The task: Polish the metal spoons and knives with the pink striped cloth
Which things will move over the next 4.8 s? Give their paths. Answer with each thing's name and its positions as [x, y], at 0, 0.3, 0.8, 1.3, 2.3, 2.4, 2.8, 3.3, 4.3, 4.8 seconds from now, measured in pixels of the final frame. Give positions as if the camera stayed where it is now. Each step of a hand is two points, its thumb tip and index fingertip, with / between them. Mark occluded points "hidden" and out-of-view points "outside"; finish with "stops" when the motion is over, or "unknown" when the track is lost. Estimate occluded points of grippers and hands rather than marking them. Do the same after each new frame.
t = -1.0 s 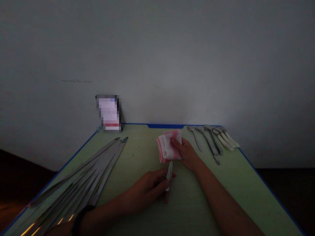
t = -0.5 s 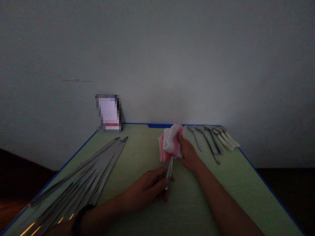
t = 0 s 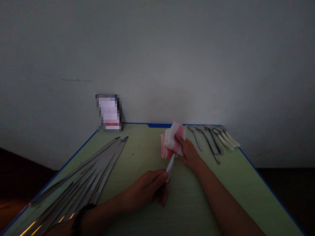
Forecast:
left hand: [169, 173]/[167, 200] [170, 179]/[167, 199] [166, 183]/[169, 191] [168, 186]/[169, 197] [172, 188]/[168, 199] [172, 188]/[168, 199] [172, 189]/[169, 198] [172, 188]/[169, 198] [168, 173]/[173, 174] [167, 173]/[172, 173]
right hand: [178, 135]/[172, 138] [175, 137]/[172, 140] [175, 138]/[171, 141] [174, 138]/[170, 141] [174, 137]/[169, 141] [174, 137]/[169, 141] [174, 138]/[170, 140] [174, 137]/[170, 141] [176, 138]/[172, 137] [180, 135]/[177, 132]

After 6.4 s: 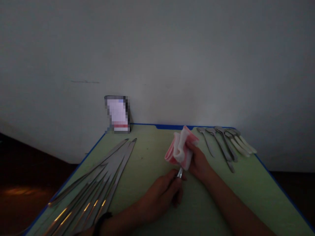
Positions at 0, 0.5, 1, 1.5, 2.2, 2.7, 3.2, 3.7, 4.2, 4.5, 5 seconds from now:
pink and white striped cloth: [181, 148] [181, 146] [181, 142] [178, 146] [183, 141] [173, 147] [181, 143] [188, 140] [189, 140] [175, 148] [177, 144]
metal spoon: [181, 170] [179, 168] [178, 164] [175, 167] [179, 162] [170, 166] [181, 161] [184, 163] [184, 161] [179, 151] [182, 147]
left hand: [183, 181]/[186, 185] [179, 174]/[184, 178] [178, 175]/[182, 180] [176, 173]/[178, 179] [178, 174]/[180, 181] [176, 170]/[176, 176] [179, 176]/[179, 186] [182, 184]/[186, 187] [179, 177]/[184, 184] [175, 168]/[179, 178] [175, 173]/[176, 179]
right hand: [187, 143]/[183, 142] [188, 140]/[184, 144] [189, 138]/[183, 139] [185, 144]/[179, 152] [188, 139]/[186, 148] [180, 144]/[177, 154] unknown

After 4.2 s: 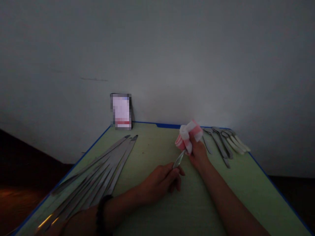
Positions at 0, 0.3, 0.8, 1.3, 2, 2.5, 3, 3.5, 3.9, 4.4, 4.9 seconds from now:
pink and white striped cloth: [188, 136] [174, 143] [177, 140] [170, 143] [200, 170] [187, 178] [200, 170] [187, 183] [204, 172] [201, 172] [193, 181]
metal spoon: [183, 154] [178, 146] [181, 141] [175, 136] [180, 160] [179, 161] [178, 163] [170, 173] [183, 165] [177, 165] hidden
left hand: [179, 168]/[183, 175] [175, 161]/[177, 171] [174, 164]/[175, 170] [167, 156]/[169, 152] [169, 151]/[175, 159] [168, 156]/[174, 162] [168, 155]/[177, 160] [179, 169]/[182, 176] [176, 166]/[176, 175] [167, 159]/[170, 173] [174, 168]/[174, 181]
right hand: [191, 133]/[188, 136] [179, 140]/[175, 147] [182, 139]/[177, 140] [173, 146]/[169, 140] [194, 165]/[200, 171] [183, 172]/[189, 178] [194, 163]/[198, 169] [182, 176]/[188, 181] [198, 167]/[205, 174] [191, 164]/[202, 171] [184, 174]/[192, 181]

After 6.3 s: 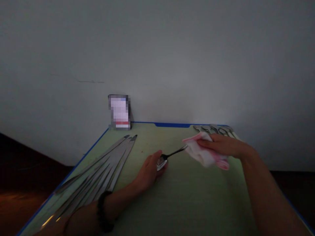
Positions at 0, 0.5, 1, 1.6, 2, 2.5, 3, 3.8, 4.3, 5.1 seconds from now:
pink and white striped cloth: [204, 151] [182, 151] stops
metal spoon: [176, 152] [188, 151] [199, 136] [203, 134] [203, 133] [202, 132] [203, 133] stops
left hand: [162, 154]/[164, 165] [164, 154]/[169, 164] [169, 157]/[172, 149] [175, 167]/[179, 165] [176, 169]/[180, 168] [177, 170]/[180, 169] stops
right hand: [199, 143]/[204, 153] [194, 132]/[187, 134] [204, 139]/[202, 145] [204, 139]/[204, 137] [207, 137]/[207, 136] [205, 139]/[204, 140] [205, 137]/[207, 140] [209, 140]/[208, 140] [203, 142]/[207, 141] [206, 139]/[206, 140]

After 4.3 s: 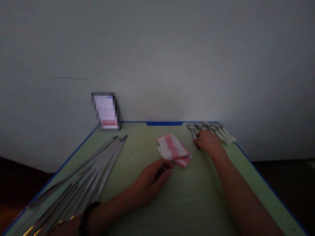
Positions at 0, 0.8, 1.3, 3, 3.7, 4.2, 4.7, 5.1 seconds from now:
left hand: [169, 171]/[173, 170] [169, 171]/[172, 171] [170, 172]/[172, 171] [104, 159]/[101, 152] [111, 166]/[102, 171] [110, 164]/[103, 167] [114, 158]/[111, 161] [119, 155]/[115, 161]
right hand: [196, 140]/[199, 138] [198, 136]/[198, 137] [200, 138]/[199, 138] [170, 146]/[173, 147] stops

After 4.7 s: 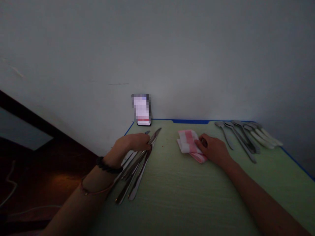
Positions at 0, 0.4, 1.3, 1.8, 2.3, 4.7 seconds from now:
pink and white striped cloth: [191, 145] [191, 145] [191, 141] [205, 137] [215, 143] hidden
metal table knife: [144, 156] [147, 154] [160, 151] [181, 162] [192, 151] [203, 159]
left hand: [149, 148]/[146, 150] [153, 146]/[150, 150] [166, 142]/[164, 144] [186, 168]/[186, 157] [190, 153]/[191, 151] [201, 168]/[202, 173]
right hand: [197, 142]/[200, 143] [197, 142]/[200, 143] [198, 139]/[196, 137] [207, 146]/[210, 143] [212, 143]/[216, 148] unknown

